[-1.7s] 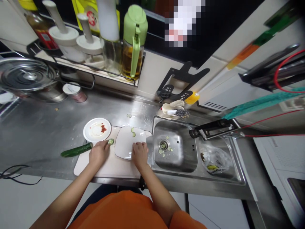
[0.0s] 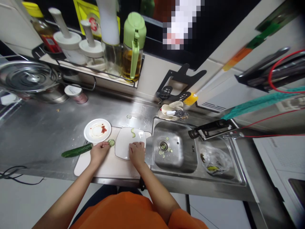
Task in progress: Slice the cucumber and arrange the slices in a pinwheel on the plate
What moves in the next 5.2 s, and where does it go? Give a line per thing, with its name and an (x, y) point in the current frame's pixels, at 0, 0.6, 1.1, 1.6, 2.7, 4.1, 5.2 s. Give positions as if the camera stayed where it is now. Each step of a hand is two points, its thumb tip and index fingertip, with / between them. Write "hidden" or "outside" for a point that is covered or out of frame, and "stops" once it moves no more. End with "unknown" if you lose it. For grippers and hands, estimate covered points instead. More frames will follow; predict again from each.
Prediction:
thin cucumber slice: (112, 142) (112, 142) (113, 143) (125, 143) (133, 131) stops
left hand: (109, 145)/(108, 144) (112, 144)/(109, 145) (114, 144)/(111, 143) (123, 139)/(123, 142) (130, 133)/(130, 133) (130, 133)/(130, 134) (109, 143)/(109, 140)
right hand: (131, 147)/(129, 146) (130, 147)/(129, 146) (128, 146)/(125, 143) (127, 141)/(127, 142) (136, 131)/(134, 132) (136, 131)/(136, 133) (133, 149)/(132, 151)

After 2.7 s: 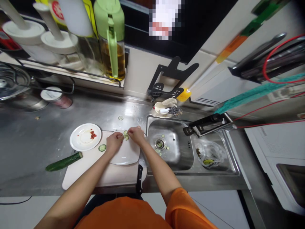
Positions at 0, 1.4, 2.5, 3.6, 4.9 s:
thin cucumber slice: (102, 148) (102, 148) (102, 147) (121, 152) (134, 146)
left hand: (122, 136)/(123, 136) (123, 136)/(123, 137) (100, 149)/(100, 146) (122, 146)/(122, 151) (131, 146)/(131, 147)
right hand: (129, 133)/(127, 134) (129, 133)/(129, 134) (127, 153)/(126, 154) (123, 150)/(123, 151) (137, 143)/(137, 145)

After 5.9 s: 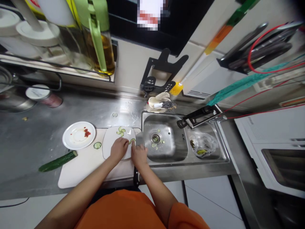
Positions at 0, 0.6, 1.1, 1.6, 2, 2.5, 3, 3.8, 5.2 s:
thin cucumber slice: (97, 145) (97, 145) (97, 145) (98, 144) (108, 148) (122, 150) (129, 145) (131, 142) (131, 140)
left hand: (127, 142)/(128, 143) (125, 141)/(126, 141) (96, 147)/(95, 142) (96, 145)/(97, 144) (106, 146)/(106, 146) (121, 144)/(120, 149) (129, 144)/(126, 143) (128, 138)/(128, 139) (128, 138)/(129, 140)
right hand: (134, 147)/(133, 140) (134, 148)/(133, 140) (128, 150)/(128, 143) (126, 152)/(125, 147) (117, 148)/(115, 146) (125, 149)/(123, 149) (132, 147)/(130, 147) (135, 144)/(134, 143) (134, 143)/(132, 143)

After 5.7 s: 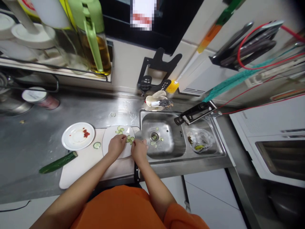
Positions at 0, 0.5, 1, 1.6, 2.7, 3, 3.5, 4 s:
thin cucumber slice: (97, 145) (97, 145) (98, 145) (114, 149) (119, 150) (118, 150) stops
left hand: (126, 137)/(126, 138) (97, 147)/(96, 143) (96, 146)/(96, 145) (113, 147)/(113, 147) (116, 149)/(117, 149) stops
right hand: (135, 142)/(133, 144) (132, 149)/(130, 150) (130, 151)/(129, 152) (118, 146)/(116, 145) (123, 152)/(122, 150) (122, 151)/(121, 152) (121, 156)/(119, 155) (120, 158)/(119, 156)

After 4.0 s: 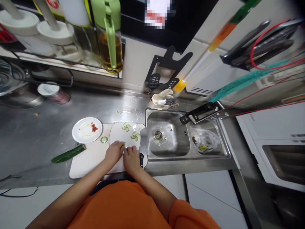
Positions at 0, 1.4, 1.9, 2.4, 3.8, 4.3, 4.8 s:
thin cucumber slice: (104, 139) (104, 139) (105, 139) (108, 142) (124, 146) stops
left hand: (123, 145)/(123, 146) (102, 142)/(101, 138) (104, 140)/(103, 137) (107, 141)/(105, 140) (122, 148)/(122, 148) stops
right hand: (126, 154)/(125, 151) (127, 153)/(126, 152) (128, 153)/(127, 153) (126, 149)/(124, 149) (127, 144)/(125, 145) stops

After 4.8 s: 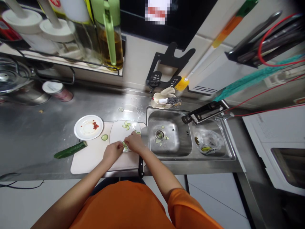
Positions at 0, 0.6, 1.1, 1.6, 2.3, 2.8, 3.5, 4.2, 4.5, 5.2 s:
thin cucumber slice: (105, 137) (105, 137) (105, 137) (105, 137) (105, 137) (103, 139) (106, 140) (98, 141) (102, 141) (112, 138)
left hand: (122, 147)/(123, 148) (122, 147)/(122, 148) (122, 148)/(123, 149) (105, 141)/(106, 138) (104, 138)/(104, 137) (101, 139)/(101, 138) (103, 140)/(103, 139) (96, 141)/(97, 139) (100, 140)/(102, 139) (113, 138)/(113, 137)
right hand: (126, 141)/(125, 143) (127, 142)/(127, 144) (128, 142)/(127, 144) (133, 147)/(133, 149) (136, 148)/(135, 149) (125, 145)/(125, 147) (111, 138)/(108, 135) (106, 144)/(103, 145) (106, 137)/(103, 138) (115, 136)/(113, 137)

